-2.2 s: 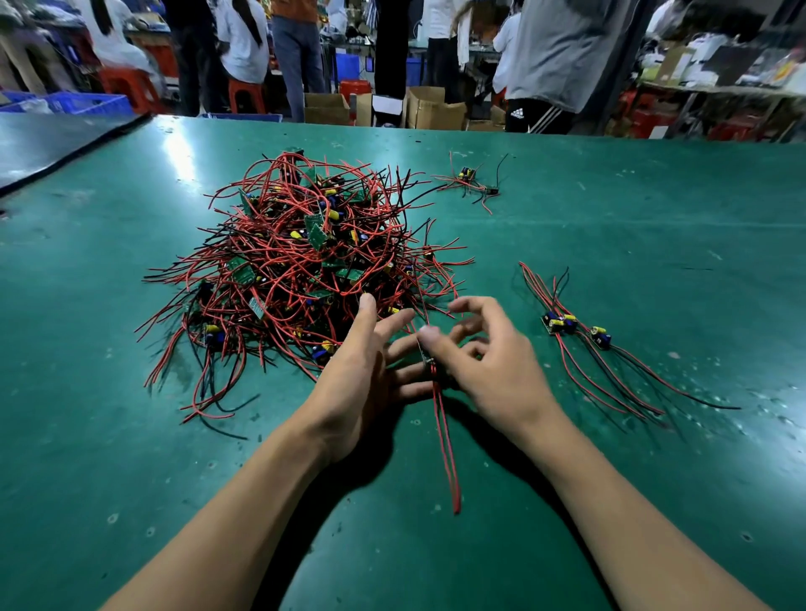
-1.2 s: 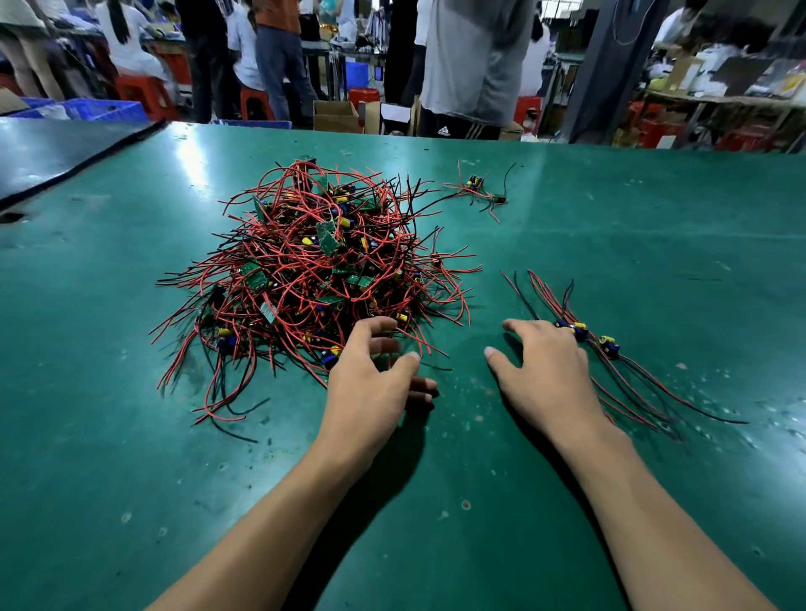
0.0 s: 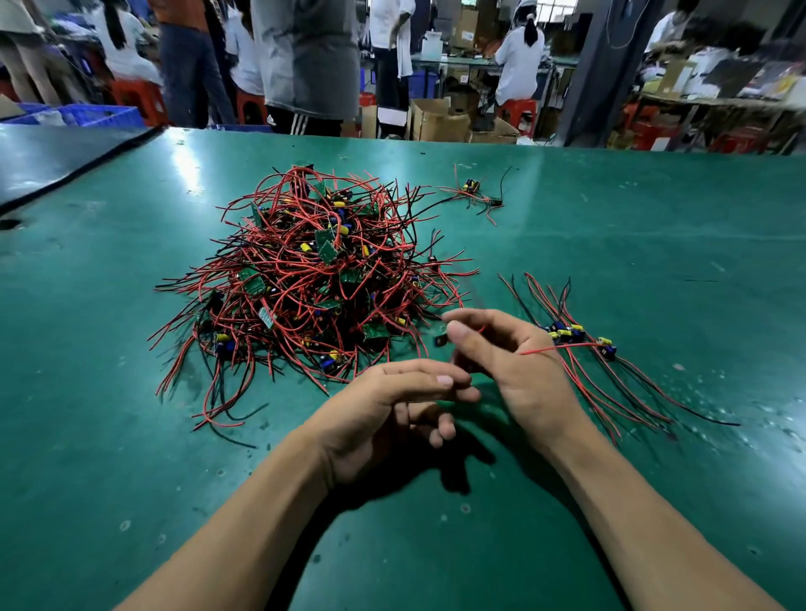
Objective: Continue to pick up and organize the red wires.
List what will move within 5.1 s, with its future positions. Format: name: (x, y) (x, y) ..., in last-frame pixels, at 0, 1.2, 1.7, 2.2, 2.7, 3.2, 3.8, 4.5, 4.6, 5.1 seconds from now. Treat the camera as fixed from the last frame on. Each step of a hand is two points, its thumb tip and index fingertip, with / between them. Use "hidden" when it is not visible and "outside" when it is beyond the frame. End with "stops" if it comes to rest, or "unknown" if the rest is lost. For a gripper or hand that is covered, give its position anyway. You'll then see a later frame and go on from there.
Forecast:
small circuit board with red and black wires: (463, 346) (460, 342) (483, 386) (461, 383) (453, 393) (440, 391) (438, 391) (430, 388) (431, 387) (435, 392)
left hand: (456, 388)/(472, 380) (468, 388)/(485, 363) (462, 364)/(477, 385) (460, 381)/(464, 373) (458, 386)/(464, 383) (442, 375)/(456, 380) (446, 376)/(450, 381) (439, 370)/(449, 379) (439, 370)/(449, 378) (446, 375)/(455, 383)
right hand: (450, 327)/(443, 321) (480, 315)/(495, 345) (476, 337)/(473, 353) (452, 333)/(460, 333) (456, 344)/(463, 328) (435, 353)/(409, 365) (443, 348)/(436, 353) (442, 342)/(432, 348) (446, 337)/(439, 342) (496, 307)/(495, 316)

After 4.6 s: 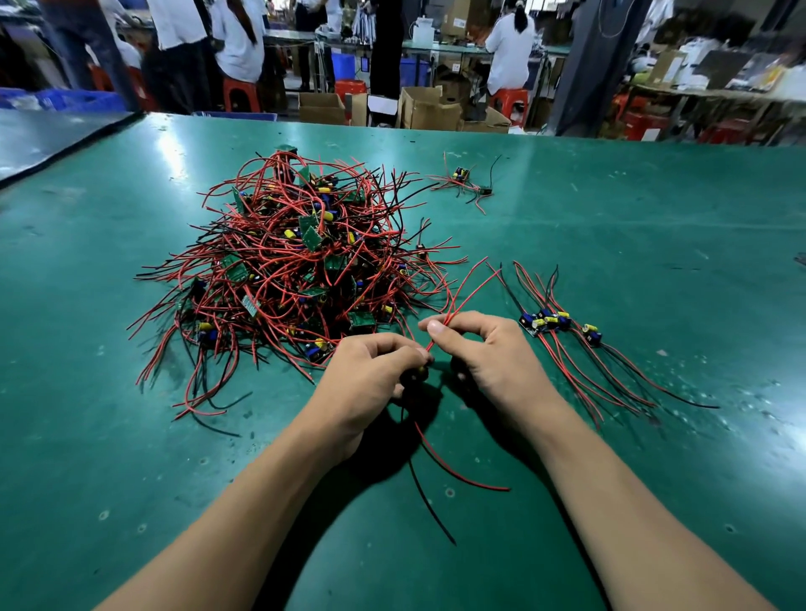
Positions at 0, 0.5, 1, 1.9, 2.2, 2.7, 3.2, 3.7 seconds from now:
right hand: (432, 323)/(425, 328) (483, 294)/(481, 303) (494, 292)/(499, 314) (434, 323)/(424, 332) (473, 300)/(468, 310) (498, 290)/(478, 311) (494, 289)/(473, 311) (506, 279)/(493, 296)

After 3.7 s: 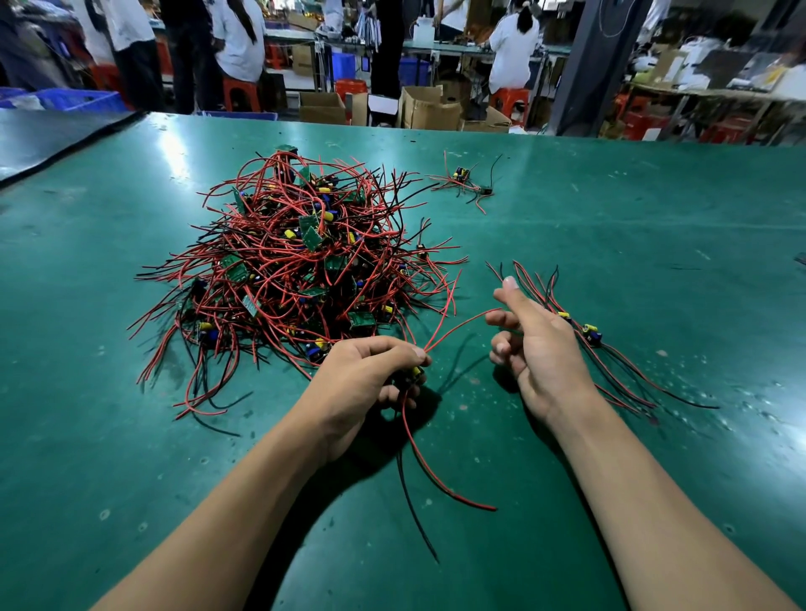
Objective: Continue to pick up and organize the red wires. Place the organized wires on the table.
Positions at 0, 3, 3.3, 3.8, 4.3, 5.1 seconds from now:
small circuit board with red and black wires: (409, 375) (433, 371) (425, 371) (417, 372) stops
left hand: (421, 359)/(428, 365) (432, 355)/(456, 368) (425, 349)/(434, 354) (421, 347)/(428, 355) stops
right hand: (505, 279)/(493, 296) (427, 327)/(403, 339) (423, 333)/(416, 347) (427, 325)/(409, 334) (420, 337)/(409, 344) (481, 290)/(461, 295)

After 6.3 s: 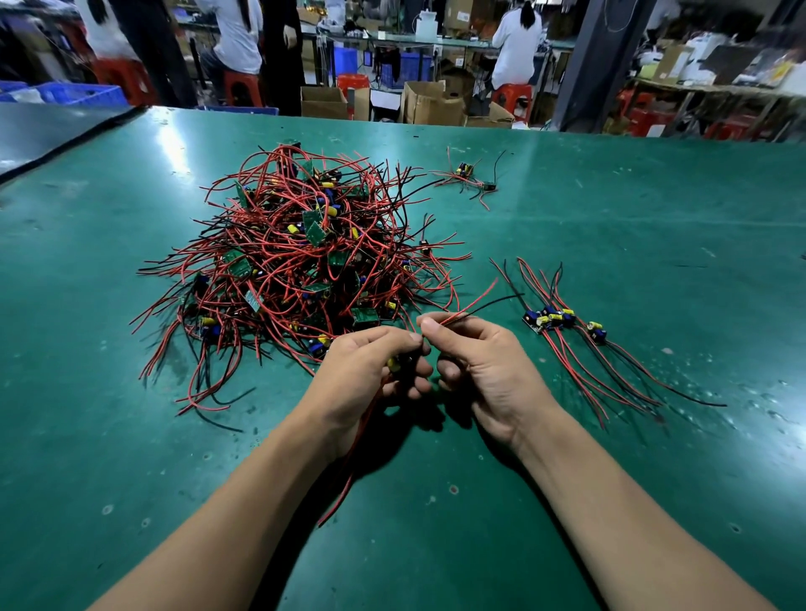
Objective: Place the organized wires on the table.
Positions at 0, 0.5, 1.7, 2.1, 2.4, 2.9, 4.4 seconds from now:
small circuit board with red and black wires: (401, 364) (404, 367) (407, 359) (419, 356) (428, 345) (519, 332) (533, 326)
left hand: (420, 340)/(427, 350) (424, 344)/(433, 357) (403, 313)/(426, 343) (372, 294)/(430, 336) (390, 298)/(440, 330) (406, 317)/(436, 347) (357, 320)/(340, 320)
right hand: (425, 326)/(422, 326) (469, 293)/(474, 306) (519, 272)/(497, 303) (446, 308)/(458, 314) (420, 337)/(438, 316) (486, 321)/(490, 306) (327, 145)/(341, 213)

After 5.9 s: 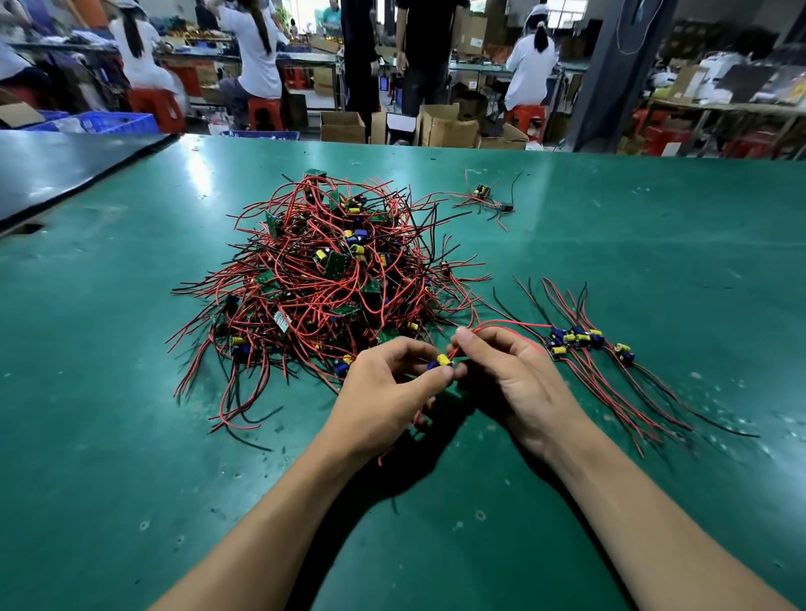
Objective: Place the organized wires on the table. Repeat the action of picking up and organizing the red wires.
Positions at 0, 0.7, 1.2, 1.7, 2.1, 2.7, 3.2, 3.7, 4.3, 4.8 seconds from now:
small circuit board with red and black wires: (440, 364) (454, 378) (439, 388) (438, 397) (438, 402) (435, 407) (434, 403) (427, 394) (433, 398) (437, 404)
left hand: (450, 371)/(444, 362) (443, 367)/(458, 370) (443, 366)/(457, 374) (446, 374)/(458, 391) (450, 379)/(458, 397) (453, 387)/(460, 404) (448, 375)/(458, 391) (441, 366)/(454, 381) (449, 371)/(455, 387) (452, 376)/(456, 393)
right hand: (453, 334)/(454, 344) (439, 345)/(438, 353) (440, 352)/(433, 358) (461, 329)/(455, 336) (484, 313)/(478, 330) (518, 303)/(522, 325) (519, 291)/(492, 324) (442, 346)/(433, 358) (464, 328)/(468, 344) (482, 315)/(491, 340)

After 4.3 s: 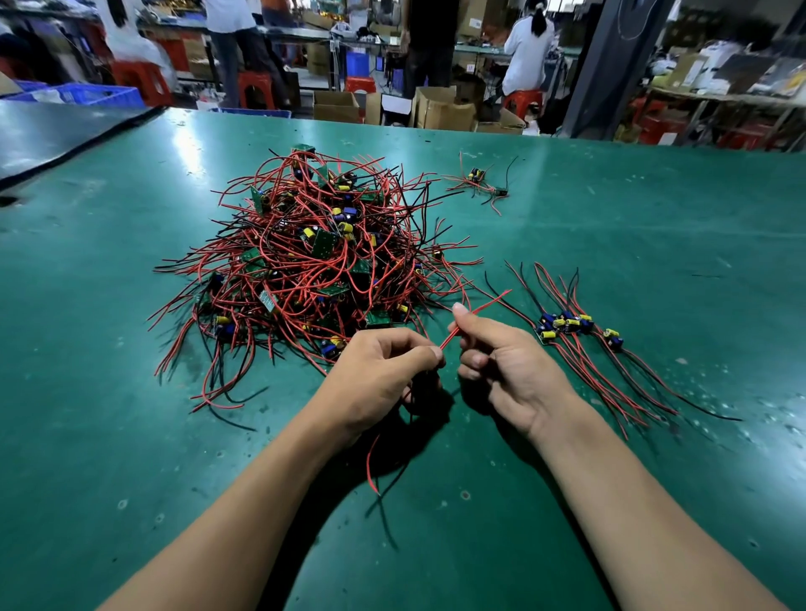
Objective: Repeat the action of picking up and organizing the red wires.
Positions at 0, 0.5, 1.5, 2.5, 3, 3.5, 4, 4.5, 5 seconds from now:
small circuit board with red and black wires: (422, 379) (425, 385) (427, 394) (427, 365) (428, 316) (447, 316) (451, 362) (434, 365) (437, 367)
left hand: (438, 352)/(443, 367) (441, 357)/(445, 374) (444, 367)/(446, 384) (434, 331)/(447, 353) (425, 314)/(432, 299) (432, 343)/(438, 302) (446, 349)/(441, 343) (436, 352)/(449, 340) (438, 346)/(452, 342)
right hand: (454, 309)/(459, 326) (473, 296)/(481, 322) (510, 296)/(519, 317) (567, 267)/(499, 298) (416, 372)/(418, 365) (450, 317)/(459, 328) (439, 328)/(450, 341) (443, 320)/(427, 347) (435, 330)/(425, 351)

